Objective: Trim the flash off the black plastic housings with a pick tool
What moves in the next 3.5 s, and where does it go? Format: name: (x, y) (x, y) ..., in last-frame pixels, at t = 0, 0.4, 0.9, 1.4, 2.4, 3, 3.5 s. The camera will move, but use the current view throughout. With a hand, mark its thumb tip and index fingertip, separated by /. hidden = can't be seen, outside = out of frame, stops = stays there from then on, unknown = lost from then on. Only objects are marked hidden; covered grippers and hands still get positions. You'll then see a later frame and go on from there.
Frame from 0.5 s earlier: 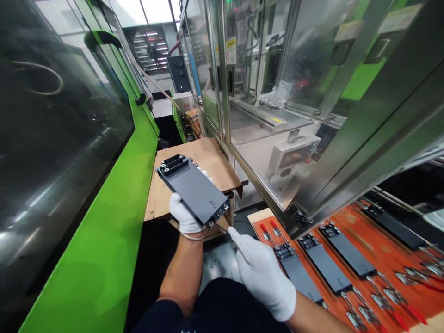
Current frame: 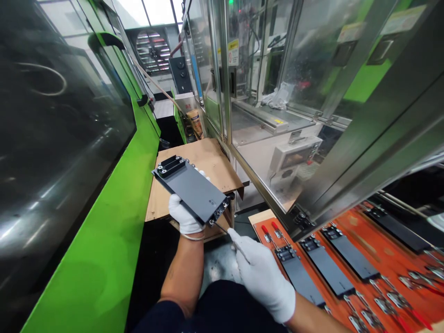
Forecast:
metal pick tool: (226, 232) (220, 244) (223, 231) (225, 233) (214, 240) (220, 241) (232, 214)
right hand: (240, 250)/(224, 232) (230, 259)/(224, 276) (237, 244)/(231, 260) (236, 243)/(223, 252) (211, 256)/(211, 262) (227, 248)/(213, 246) (245, 225)/(233, 225)

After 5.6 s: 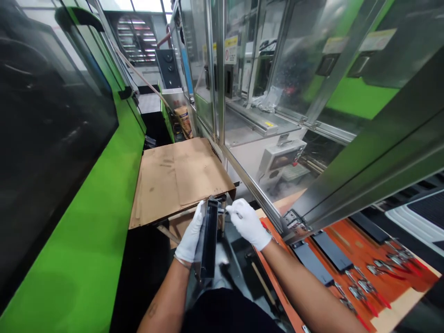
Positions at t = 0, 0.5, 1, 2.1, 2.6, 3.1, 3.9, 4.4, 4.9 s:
black plastic housing: (210, 237) (210, 236) (203, 240) (217, 236) (207, 221) (214, 226) (226, 238) (230, 238) (221, 240)
metal pick tool: (223, 210) (221, 229) (230, 206) (221, 217) (222, 226) (231, 232) (243, 236) (248, 239) (237, 221)
left hand: (204, 208)/(207, 201) (208, 207)/(214, 209) (189, 215)/(213, 222) (218, 226)/(216, 232) (213, 222)/(194, 194) unknown
right hand: (230, 207)/(231, 216) (227, 228)/(225, 237) (229, 212)/(227, 214) (218, 225)/(220, 237) (227, 238)/(227, 251) (237, 242)/(237, 252) (229, 247)/(225, 234) (233, 248)/(228, 235) (239, 232)/(242, 235)

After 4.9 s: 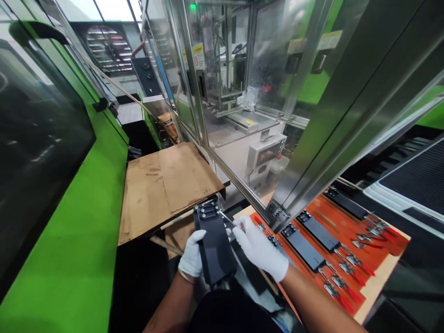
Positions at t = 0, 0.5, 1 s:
left hand: (208, 232)/(217, 233) (215, 236)/(229, 236) (212, 239)/(224, 236)
right hand: (231, 231)/(234, 233) (230, 220)/(231, 229) (229, 219)/(230, 229)

